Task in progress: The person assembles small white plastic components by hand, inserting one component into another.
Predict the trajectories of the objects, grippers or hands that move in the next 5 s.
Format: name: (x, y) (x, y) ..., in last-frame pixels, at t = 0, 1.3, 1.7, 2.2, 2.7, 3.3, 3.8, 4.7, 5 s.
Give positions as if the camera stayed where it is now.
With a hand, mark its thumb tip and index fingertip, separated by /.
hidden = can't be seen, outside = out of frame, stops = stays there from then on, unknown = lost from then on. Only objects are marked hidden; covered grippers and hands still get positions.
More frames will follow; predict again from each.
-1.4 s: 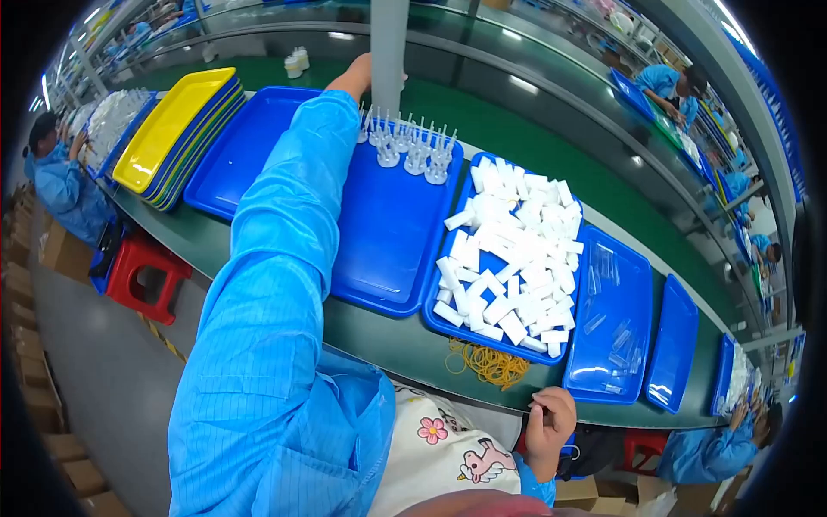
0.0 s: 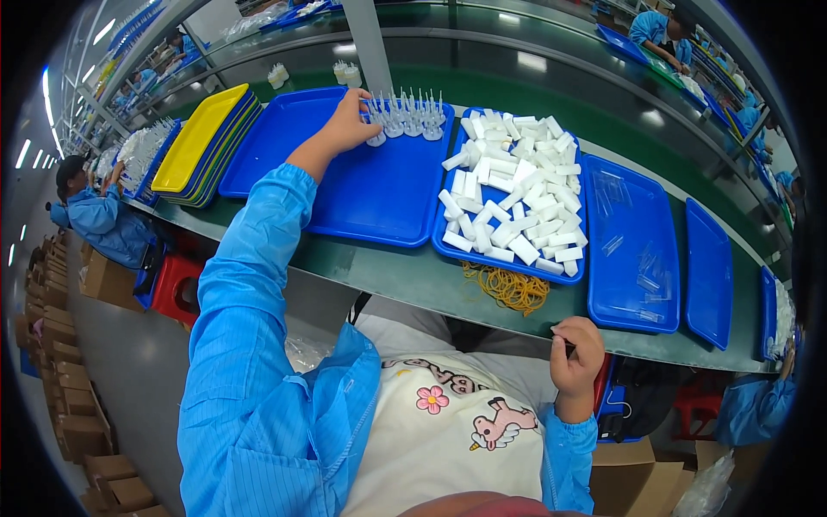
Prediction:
bunch of translucent pronged holders: (404, 119) (424, 121) (411, 148) (397, 189) (381, 218) (383, 199) stops
left hand: (380, 135)/(366, 88) (427, 109)/(422, 106) (412, 132)/(410, 130) (406, 171)/(405, 168) (389, 230)/(398, 208) (344, 127)/(358, 122) (349, 175)/(369, 155) (399, 319)/(400, 281) (410, 306)/(415, 270)
right hand: (559, 339)/(559, 334) (557, 338)/(560, 334) (559, 338)/(561, 335) (561, 338)/(562, 334) (562, 338)/(563, 334) (562, 337)/(563, 333) (562, 335)/(563, 332) (572, 255)/(573, 237) (580, 252)/(582, 240)

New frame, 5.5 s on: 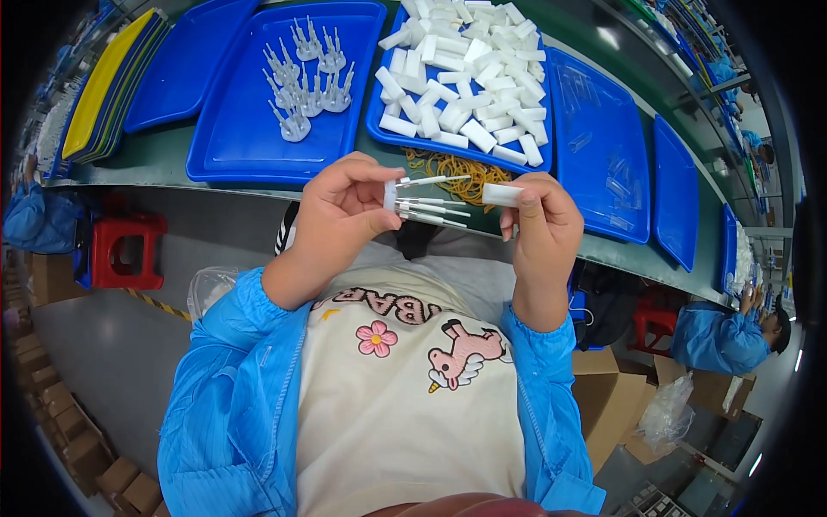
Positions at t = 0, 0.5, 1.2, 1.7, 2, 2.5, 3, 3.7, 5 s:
translucent pronged holder: (413, 199) (426, 210) (402, 193) (396, 189) (394, 196) (407, 212) (415, 220) (394, 215) (391, 216)
white plastic sleeve: (503, 195) (450, 221) (410, 204) (405, 197) (403, 209) (413, 222) (422, 235) (402, 228) (395, 226)
white plastic sleeve: hidden hidden hidden (545, 159) (492, 186) (457, 211) (438, 219) (402, 208) (395, 209)
left hand: (401, 224)/(398, 174) (418, 236)/(414, 191) (397, 217)/(383, 182) (380, 204)/(377, 177) (378, 216)/(378, 183) (391, 234)/(396, 201) (397, 240)/(406, 209) (376, 238)/(380, 199) (371, 237)/(371, 202)
right hand: (518, 190)/(507, 189) (467, 223)/(467, 215) (526, 171)/(524, 153) (545, 173)/(555, 169) (502, 203)/(508, 185) (468, 237)/(464, 209) (452, 245)/(447, 220) (611, 254)/(585, 252) (474, 167)/(478, 154)

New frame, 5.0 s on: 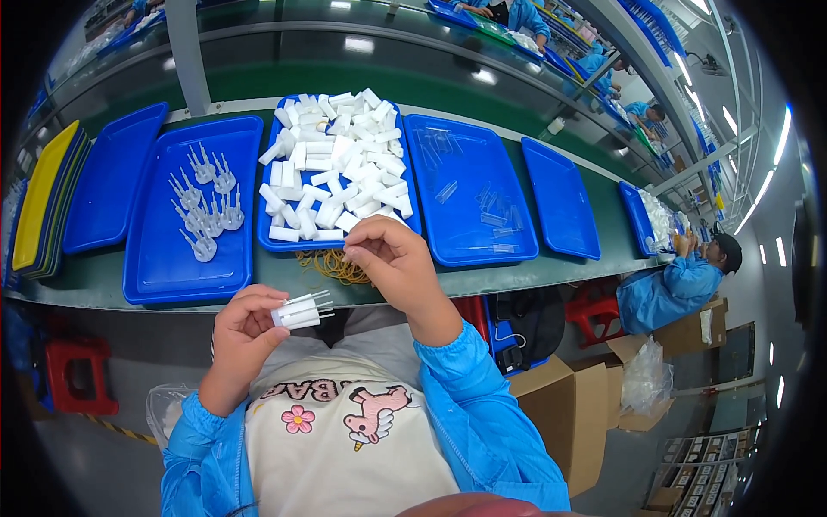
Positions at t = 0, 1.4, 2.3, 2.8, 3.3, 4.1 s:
translucent pronged holder: (297, 313) (326, 338) hidden hidden (329, 340) (330, 344)
left hand: (286, 334)/(278, 304) (362, 342)/(357, 333) (361, 347)/(347, 343) (359, 345)/(349, 339) (359, 344)/(348, 340) (365, 347)/(357, 338)
right hand: (351, 254)/(351, 243) (377, 333)/(363, 318) (364, 345)/(356, 331) (368, 343)/(357, 340) (409, 331)/(367, 342) (376, 336)/(360, 337)

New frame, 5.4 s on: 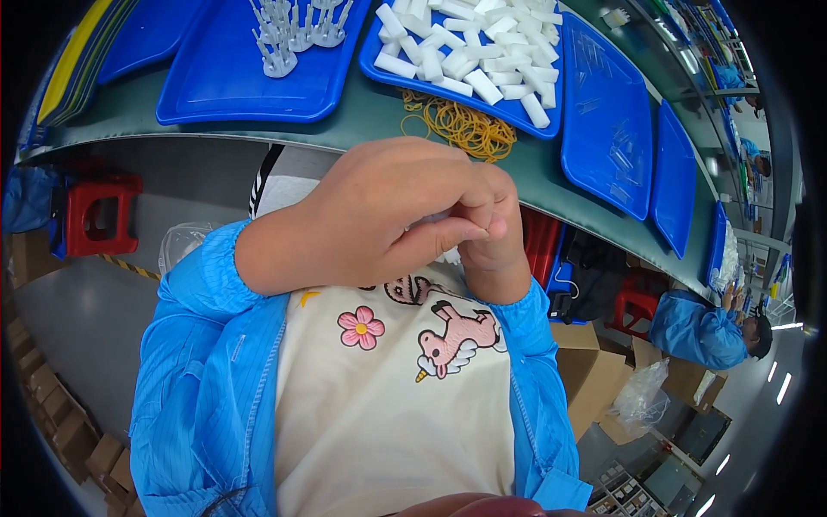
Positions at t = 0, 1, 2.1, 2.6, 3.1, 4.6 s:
translucent pronged holder: hidden (367, 185) (370, 133) (388, 141) (390, 148) (380, 144)
white plastic sleeve: hidden hidden (500, 78) (488, 145) (463, 153) (389, 154)
left hand: (468, 233)/(468, 219) (348, 190)/(366, 155) (351, 158)/(351, 117) (368, 156)/(377, 113) (369, 157)/(367, 123) (355, 152)/(366, 113)
right hand: (499, 232)/(456, 219) (472, 118)/(480, 103) (499, 95)/(496, 78) (497, 151)/(493, 134) (471, 165)/(490, 154) (478, 80)/(484, 74)

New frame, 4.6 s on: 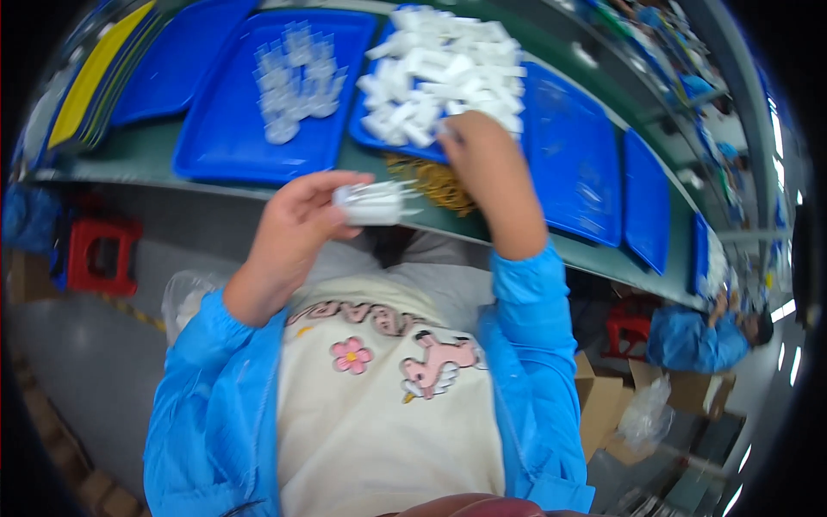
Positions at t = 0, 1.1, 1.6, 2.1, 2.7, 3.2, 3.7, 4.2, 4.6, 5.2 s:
translucent pronged holder: (367, 204) (383, 210) (378, 217) (384, 220) (372, 207) (301, 189) (343, 194) (375, 201) (378, 202) (335, 187)
white plastic sleeve: (443, 129) (449, 203) (423, 212) (415, 219) (380, 214) hidden hidden hidden hidden hidden
white plastic sleeve: hidden hidden hidden hidden hidden hidden (442, 159) (442, 187) (388, 195) (341, 184)
white plastic sleeve: hidden hidden hidden hidden hidden hidden hidden (442, 200) (428, 194) (407, 186)
left hand: (346, 212)/(354, 178) (360, 216)/(367, 184) (362, 228)/(364, 200) (367, 233)/(372, 206) (355, 229)/(360, 196) (275, 205)/(275, 175) (316, 211)/(326, 167) (358, 218)/(365, 177) (365, 224)/(371, 185) (318, 209)/(315, 177)
right hand: (448, 139)/(453, 133) (458, 222)/(461, 205) (439, 231)/(436, 211) (430, 237)/(427, 218) (437, 180)/(438, 162) (411, 148)/(423, 143) (452, 167)/(463, 157) (452, 207)/(466, 187) (412, 220)/(414, 198) (506, 138)/(514, 125)

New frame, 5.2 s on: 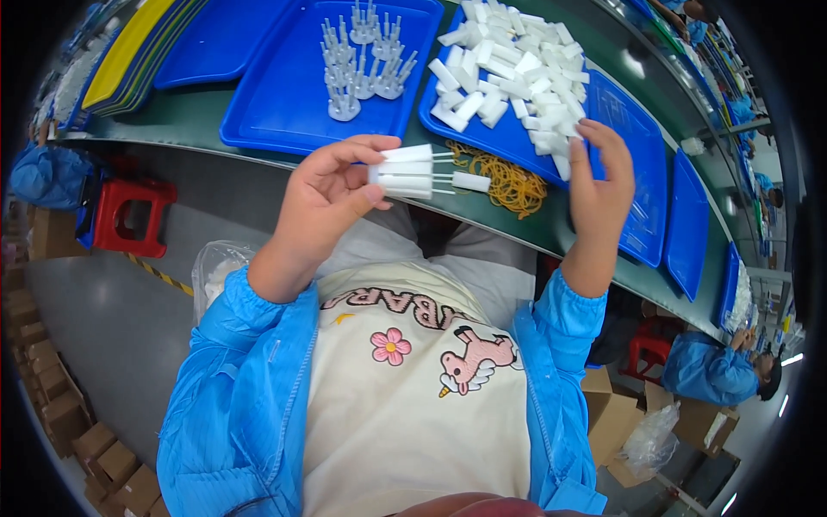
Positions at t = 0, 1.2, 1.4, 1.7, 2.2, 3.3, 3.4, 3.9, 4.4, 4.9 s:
translucent pronged holder: (401, 172) (445, 193) (462, 199) (447, 210) (444, 211) (435, 218) (435, 217) (443, 215) (455, 232) (449, 240)
clear plastic sleeve: hidden (602, 198) (550, 208) (502, 218) (494, 215) (480, 222) (479, 220) (484, 220) (474, 237) hidden
left hand: (380, 192)/(380, 158) (418, 206)/(431, 174) (438, 216)/(450, 184) (431, 233)/(431, 197) (430, 232)/(443, 200) (420, 231)/(433, 211) (422, 229)/(433, 212) (430, 231)/(444, 212) (437, 277)/(449, 224) (414, 258)/(434, 221)
right hand: (571, 145)/(581, 133) (611, 211)/(622, 202) (564, 217)/(574, 203) (525, 225)/(535, 207) (511, 228)/(524, 213) (485, 237)/(499, 218) (478, 242)/(498, 220) (475, 243)/(498, 218) (453, 255)/(496, 231) (466, 271)/(501, 248)

